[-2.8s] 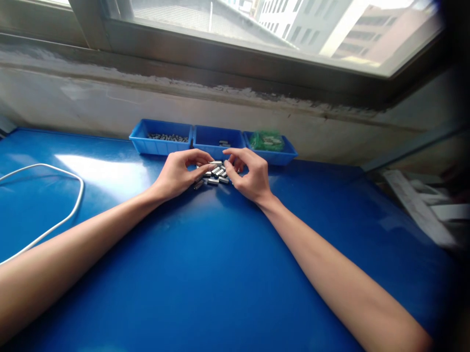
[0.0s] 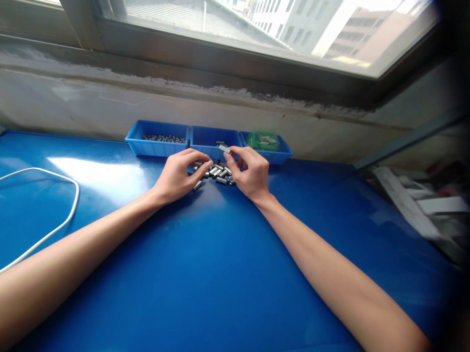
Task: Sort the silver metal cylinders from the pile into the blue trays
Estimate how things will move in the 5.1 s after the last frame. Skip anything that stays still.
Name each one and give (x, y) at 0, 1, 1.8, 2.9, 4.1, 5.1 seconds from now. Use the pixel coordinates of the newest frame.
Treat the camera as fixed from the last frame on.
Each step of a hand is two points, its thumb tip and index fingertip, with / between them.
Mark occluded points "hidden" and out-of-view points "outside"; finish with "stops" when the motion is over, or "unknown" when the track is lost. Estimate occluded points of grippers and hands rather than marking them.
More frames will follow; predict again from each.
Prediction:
silver metal cylinder: hidden hidden (206, 158) (232, 146) hidden hidden
silver metal cylinder: hidden hidden hidden hidden (208, 162) (236, 142)
left hand: (214, 166)/(213, 164) (220, 188)/(218, 184) (210, 163)/(204, 154) (206, 177)/(202, 171) (210, 165)/(203, 161) (206, 172)/(204, 170)
right hand: (226, 155)/(225, 151) (234, 149)/(229, 150) (219, 169)/(215, 158) (234, 149)/(233, 145) (215, 171)/(212, 162) (236, 146)/(237, 143)

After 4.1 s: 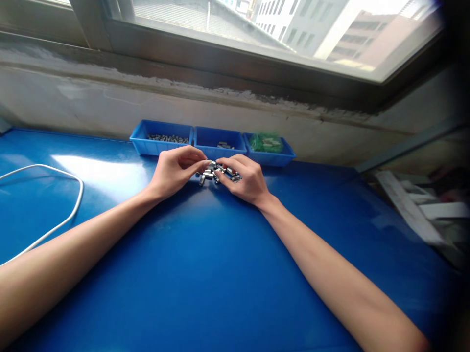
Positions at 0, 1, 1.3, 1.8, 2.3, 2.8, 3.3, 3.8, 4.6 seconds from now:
silver metal cylinder: (211, 162) (240, 143) hidden hidden hidden hidden hidden hidden hidden
silver metal cylinder: hidden (206, 170) (207, 173) (207, 172) (208, 169) (210, 165) (211, 166) (238, 148) hidden
left hand: (214, 166)/(206, 162) (209, 172)/(207, 170) (209, 176)/(206, 174) (209, 175)/(212, 171) (212, 164)/(205, 156) (214, 170)/(212, 158) (212, 170)/(216, 160) (210, 177)/(212, 173) (202, 176)/(209, 172)
right hand: (218, 172)/(215, 163) (240, 147)/(241, 144) (239, 148)/(237, 145) (236, 149)/(235, 150) (229, 157)/(226, 153) (217, 173)/(213, 164) (218, 170)/(214, 165) (240, 148)/(239, 147) (237, 152)/(233, 152)

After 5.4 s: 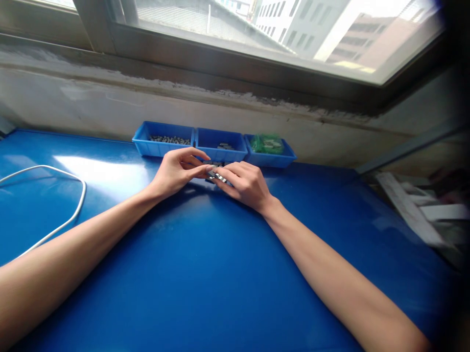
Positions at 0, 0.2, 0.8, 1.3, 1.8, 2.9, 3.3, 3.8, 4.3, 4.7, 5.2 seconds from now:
silver metal cylinder: (211, 166) (212, 166) (238, 147) hidden hidden hidden hidden hidden hidden hidden hidden
silver metal cylinder: hidden hidden hidden hidden hidden (224, 156) (238, 149) hidden hidden hidden hidden
silver metal cylinder: hidden hidden hidden hidden hidden hidden hidden hidden (209, 165) (212, 166) (242, 145)
left hand: (216, 170)/(210, 161) (218, 174)/(210, 164) (214, 181)/(216, 175) (214, 177)/(215, 174) (210, 176)/(219, 167) (211, 168)/(212, 163) (213, 182)/(216, 177) (215, 173)/(218, 168) (214, 166)/(214, 156) (216, 170)/(218, 160) (213, 172)/(215, 166)
right hand: (215, 180)/(213, 173) (215, 182)/(213, 176) (239, 152)/(239, 149) (241, 152)/(238, 151) (240, 152)/(237, 151) (228, 162)/(226, 156) (243, 149)/(239, 147) (237, 154)/(233, 151) (222, 171)/(221, 159) (217, 176)/(214, 168) (241, 150)/(241, 147)

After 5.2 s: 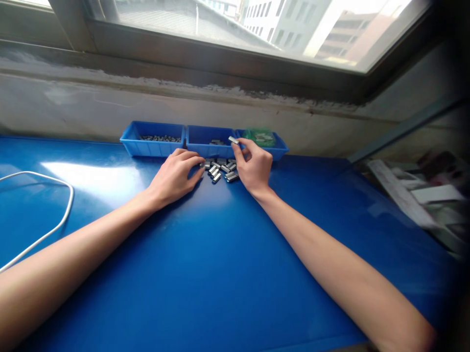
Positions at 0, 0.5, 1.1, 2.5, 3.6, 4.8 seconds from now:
silver metal cylinder: hidden hidden (199, 159) (231, 144) hidden hidden
left hand: (205, 169)/(207, 163) (205, 171)/(207, 165) (199, 159)/(206, 153) (206, 173)/(213, 168) (206, 173)/(211, 169) (203, 160)/(203, 154)
right hand: (233, 145)/(233, 142) (226, 148)/(224, 144) (228, 148)/(224, 149) (233, 145)/(232, 143) (230, 150)/(226, 150) (225, 154)/(221, 154)

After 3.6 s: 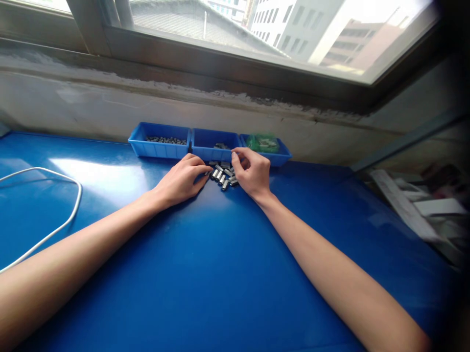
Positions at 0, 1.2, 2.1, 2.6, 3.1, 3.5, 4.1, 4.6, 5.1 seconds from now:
silver metal cylinder: hidden hidden (212, 164) (235, 147) hidden hidden hidden hidden hidden
silver metal cylinder: hidden hidden hidden hidden hidden (208, 165) (209, 164) (218, 156) (232, 147)
left hand: (210, 176)/(214, 171) (207, 163)/(208, 157) (212, 165)/(208, 162) (204, 171)/(208, 171) (207, 169)/(215, 167) (211, 169)/(211, 162) (212, 161)/(208, 154) (212, 160)/(210, 157) (217, 176)/(218, 176)
right hand: (234, 153)/(230, 153) (229, 157)/(225, 157) (218, 168)/(215, 163) (237, 150)/(237, 146) (235, 153)/(231, 148) (230, 159)/(227, 146) (215, 175)/(214, 164) (222, 162)/(222, 157) (236, 150)/(236, 147)

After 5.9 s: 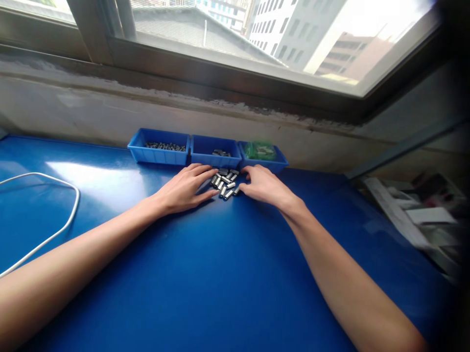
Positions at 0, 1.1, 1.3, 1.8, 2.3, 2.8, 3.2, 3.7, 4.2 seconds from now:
silver metal cylinder: hidden hidden hidden (221, 189) (224, 155) hidden hidden hidden hidden
silver metal cylinder: hidden hidden hidden hidden hidden hidden (208, 170) (211, 175) (232, 154)
left hand: (219, 194)/(220, 170) (216, 194)/(221, 178) (215, 192)/(219, 183) (216, 193)/(220, 186) (217, 196)/(221, 190) (215, 185)/(213, 179) (211, 174)/(211, 166) (215, 176)/(208, 173) (213, 191)/(209, 185)
right hand: (244, 184)/(239, 175) (227, 197)/(225, 194) (230, 196)/(224, 195) (225, 193)/(223, 183) (225, 158)/(229, 154) (229, 162)/(224, 158) (217, 178)/(211, 168) (212, 180)/(208, 176) (233, 158)/(231, 154)

